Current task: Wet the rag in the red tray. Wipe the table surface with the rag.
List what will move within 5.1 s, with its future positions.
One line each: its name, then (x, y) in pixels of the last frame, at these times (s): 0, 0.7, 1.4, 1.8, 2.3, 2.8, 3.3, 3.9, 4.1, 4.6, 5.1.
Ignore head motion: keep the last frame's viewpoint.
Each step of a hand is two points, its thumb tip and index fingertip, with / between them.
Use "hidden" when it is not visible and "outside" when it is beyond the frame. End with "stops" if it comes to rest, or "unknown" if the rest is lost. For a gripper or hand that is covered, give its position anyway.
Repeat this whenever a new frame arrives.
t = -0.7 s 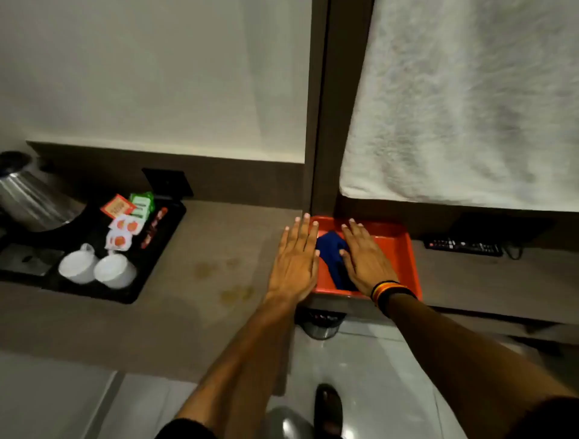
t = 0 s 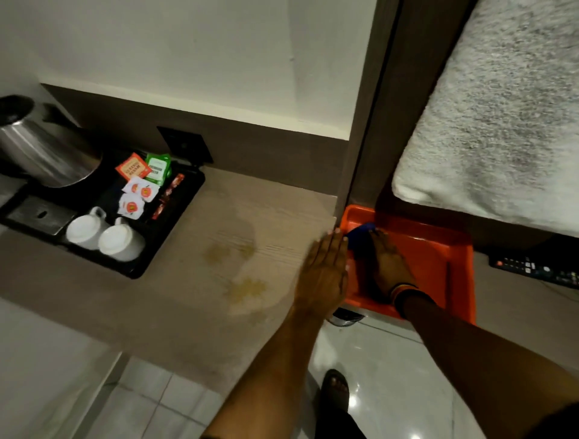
blue rag: (365, 251) (252, 355) (256, 311) (238, 322) (262, 285) (242, 255) (220, 249) (204, 269) (195, 345) (238, 294) (210, 241)
left hand: (345, 266)/(343, 236) (179, 346)/(160, 312) (163, 364)/(160, 326) (173, 340)/(148, 306) (167, 325)/(154, 294) (168, 326)/(153, 293) (164, 324)/(150, 293) (148, 323)/(136, 304) (145, 327)/(136, 307) (171, 304)/(164, 279) (168, 305)/(168, 278)
right hand: (376, 260)/(375, 231) (249, 376)/(243, 335) (250, 303)/(256, 277) (233, 316)/(233, 288) (261, 278)/(259, 255) (240, 249)/(244, 230) (214, 245)/(219, 225) (194, 266)/(194, 244) (177, 351)/(169, 325) (227, 296)/(220, 274) (199, 242)/(194, 223)

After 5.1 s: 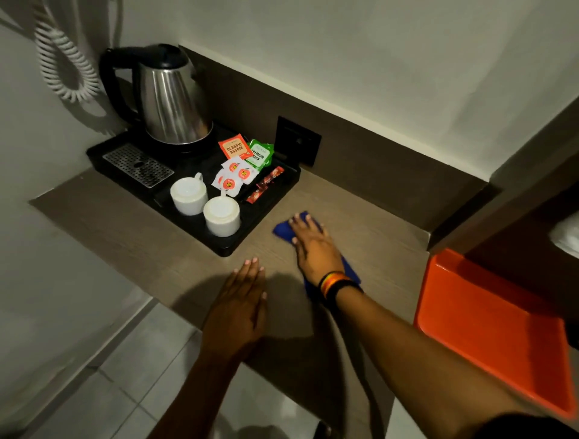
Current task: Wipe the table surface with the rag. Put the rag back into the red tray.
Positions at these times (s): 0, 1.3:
blue rag: (305, 240) (450, 292)
left hand: (266, 294)/(263, 266) (454, 299)/(447, 270)
right hand: (297, 238)/(293, 218) (447, 296)/(461, 281)

